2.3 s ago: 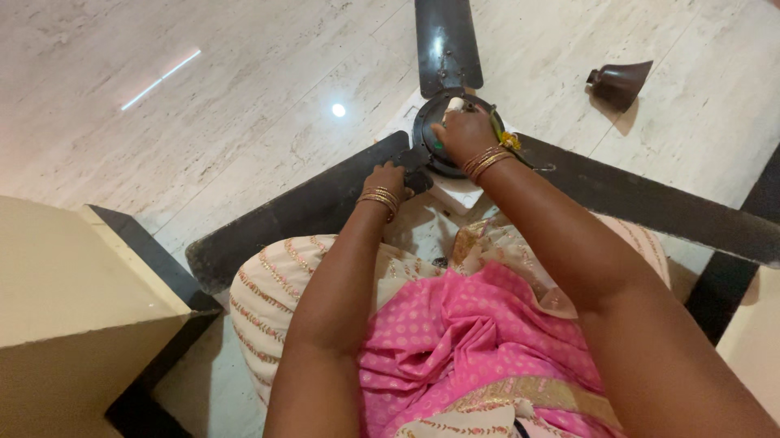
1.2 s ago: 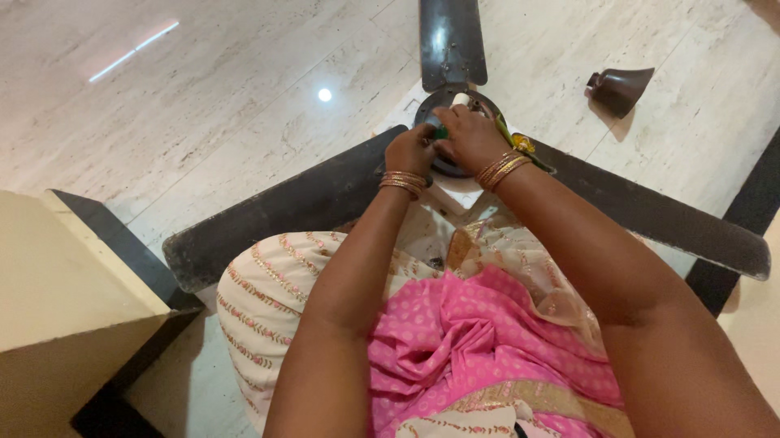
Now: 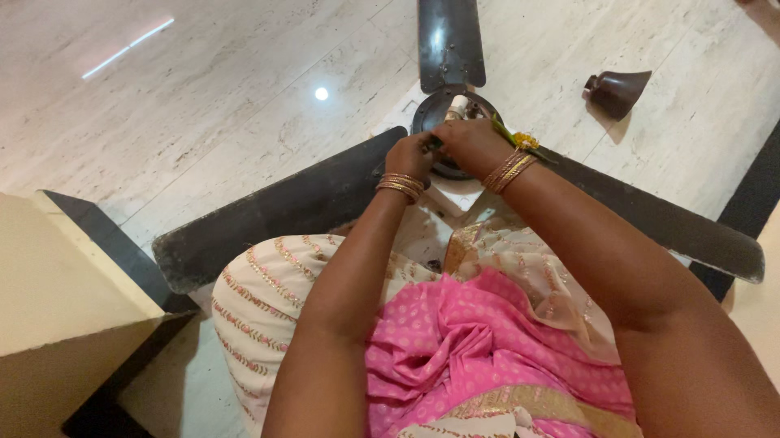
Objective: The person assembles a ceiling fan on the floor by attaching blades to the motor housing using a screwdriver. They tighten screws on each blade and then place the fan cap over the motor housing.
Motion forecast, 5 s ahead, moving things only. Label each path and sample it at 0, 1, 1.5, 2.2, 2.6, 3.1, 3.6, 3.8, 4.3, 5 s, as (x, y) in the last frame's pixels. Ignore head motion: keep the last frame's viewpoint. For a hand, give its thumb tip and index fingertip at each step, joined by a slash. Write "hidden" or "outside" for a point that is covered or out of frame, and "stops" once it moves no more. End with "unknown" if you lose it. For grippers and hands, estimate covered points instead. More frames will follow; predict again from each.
green-handled screwdriver: (435, 141) (433, 139) (433, 148) (436, 151) (442, 145) (467, 165) (469, 182) (468, 180) (457, 182) (486, 172)
left hand: (445, 149)/(435, 140) (434, 154)/(431, 139) (446, 153)/(439, 142) (437, 157)/(440, 148) (437, 155)/(441, 142) (418, 139)/(406, 121) (377, 164)/(345, 148) (375, 163)/(340, 146) (375, 165)/(339, 147) (392, 209)/(355, 156)
right hand: (443, 151)/(439, 138) (425, 149)/(445, 137) (440, 151)/(433, 140) (445, 157)/(438, 141) (434, 147)/(454, 138) (483, 175)/(486, 158) (483, 195)/(486, 180) (477, 193)/(480, 177) (465, 197)/(471, 185) (474, 180)/(481, 181)

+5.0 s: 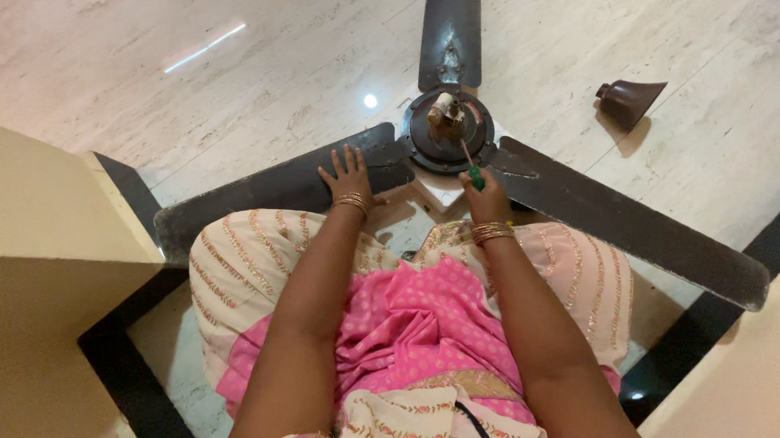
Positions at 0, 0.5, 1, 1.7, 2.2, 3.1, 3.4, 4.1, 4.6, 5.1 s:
green-handled screwdriver: (473, 170) (444, 190) (409, 211) (408, 210) (416, 198) (416, 228) (420, 224) (412, 239) (439, 219) (468, 226)
left hand: (386, 201)/(356, 150) (363, 178)/(363, 147) (369, 173)/(364, 153) (371, 175)/(364, 155) (368, 178)/(362, 157) (372, 191)/(365, 171) (382, 207)/(364, 180) (406, 218)/(397, 207) (398, 205)/(407, 210) (448, 243)/(449, 246)
right hand: (460, 177)/(469, 179) (440, 198)/(442, 176) (404, 221)/(418, 180) (404, 220)/(407, 181) (414, 205)/(416, 175) (436, 242)/(430, 225) (437, 235)/(432, 226) (423, 242)/(415, 236) (427, 231)/(429, 222) (451, 233)/(449, 215)

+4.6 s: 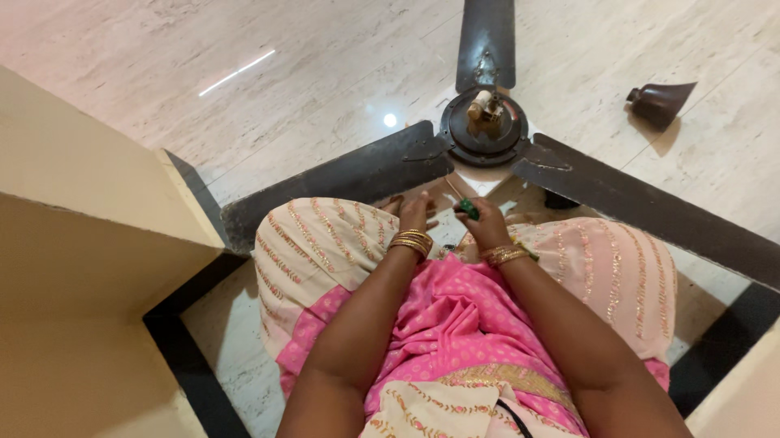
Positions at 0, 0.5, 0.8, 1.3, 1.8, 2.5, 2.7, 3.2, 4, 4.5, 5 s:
green-handled screwdriver: (466, 204) (494, 209) (472, 219) (479, 208) (501, 176) (479, 182) (476, 186) stops
left hand: (426, 194)/(433, 200) (475, 226)/(476, 230) (467, 230)/(464, 237) (465, 225)/(462, 236) (424, 188)/(426, 177) (423, 126)/(421, 119) (425, 127)/(422, 119) (432, 126)/(435, 120) (441, 123)/(447, 119) (444, 131)/(439, 127) (439, 126)/(439, 121)
right hand: (455, 216)/(456, 208) (479, 215)/(475, 200) (463, 228)/(461, 206) (466, 214)/(467, 204) (494, 188)/(501, 171) (476, 195)/(479, 178) stops

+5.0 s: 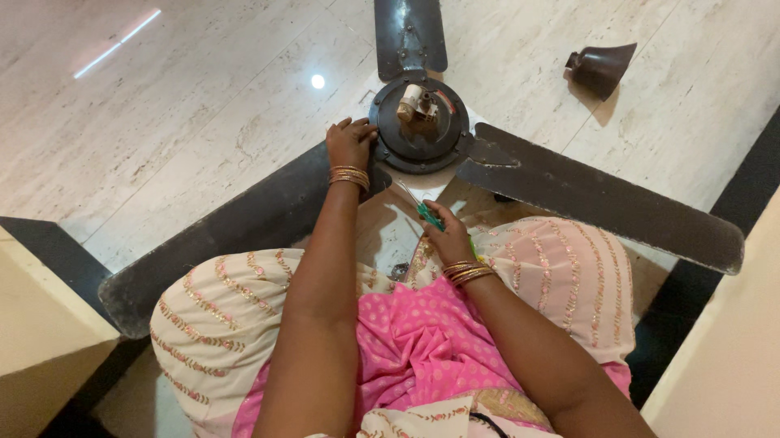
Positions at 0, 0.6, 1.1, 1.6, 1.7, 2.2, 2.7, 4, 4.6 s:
green-handled screwdriver: (424, 212) (424, 212) (424, 212) (424, 212) (425, 212) (424, 211) (419, 139) (386, 130) (384, 126)
right hand: (424, 224)/(425, 202) (423, 225)/(425, 203) (423, 225)/(424, 203) (423, 226)/(424, 203) (422, 225)/(424, 203) (425, 223)/(426, 204) (424, 149)/(425, 133) (390, 134)/(389, 122) (377, 125)/(390, 115)

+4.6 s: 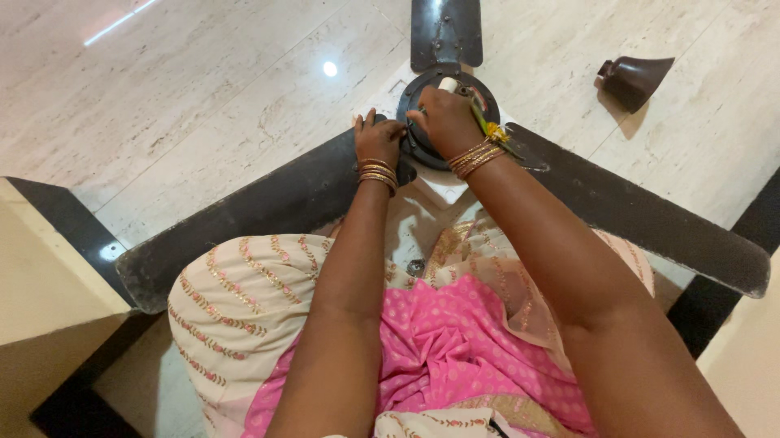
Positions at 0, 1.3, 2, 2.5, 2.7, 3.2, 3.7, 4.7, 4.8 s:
green-handled screwdriver: (417, 118) (419, 99) (420, 100) (417, 98) (417, 102) (415, 104) (422, 97) stops
left hand: (403, 130)/(402, 125) (412, 115)/(413, 100) (412, 120)/(414, 101) (421, 113)/(416, 100) (422, 114)/(414, 99) (423, 114)/(414, 96) (418, 115)/(416, 101) stops
right hand: (410, 116)/(425, 106) (416, 105)/(419, 86) (407, 115)/(416, 92) (417, 106)/(413, 89) (418, 108)/(411, 90) (421, 109)/(410, 93) (410, 106)/(423, 92) (416, 113)/(429, 81) (416, 107)/(423, 80)

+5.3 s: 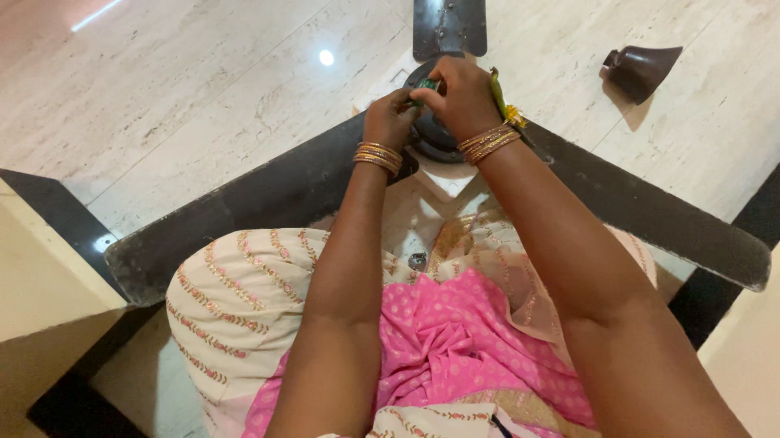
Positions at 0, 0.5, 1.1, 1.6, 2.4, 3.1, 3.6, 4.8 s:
green-handled screwdriver: (427, 88) (425, 98) (425, 91) (423, 98) (426, 95) (422, 101) (424, 96) (411, 100)
right hand: (415, 94)/(432, 74) (417, 96)/(435, 73) (421, 96)/(432, 78) (420, 92)/(439, 80) (418, 91)/(438, 79) (419, 91)/(433, 78) (418, 103)/(430, 77) (410, 87)/(415, 79)

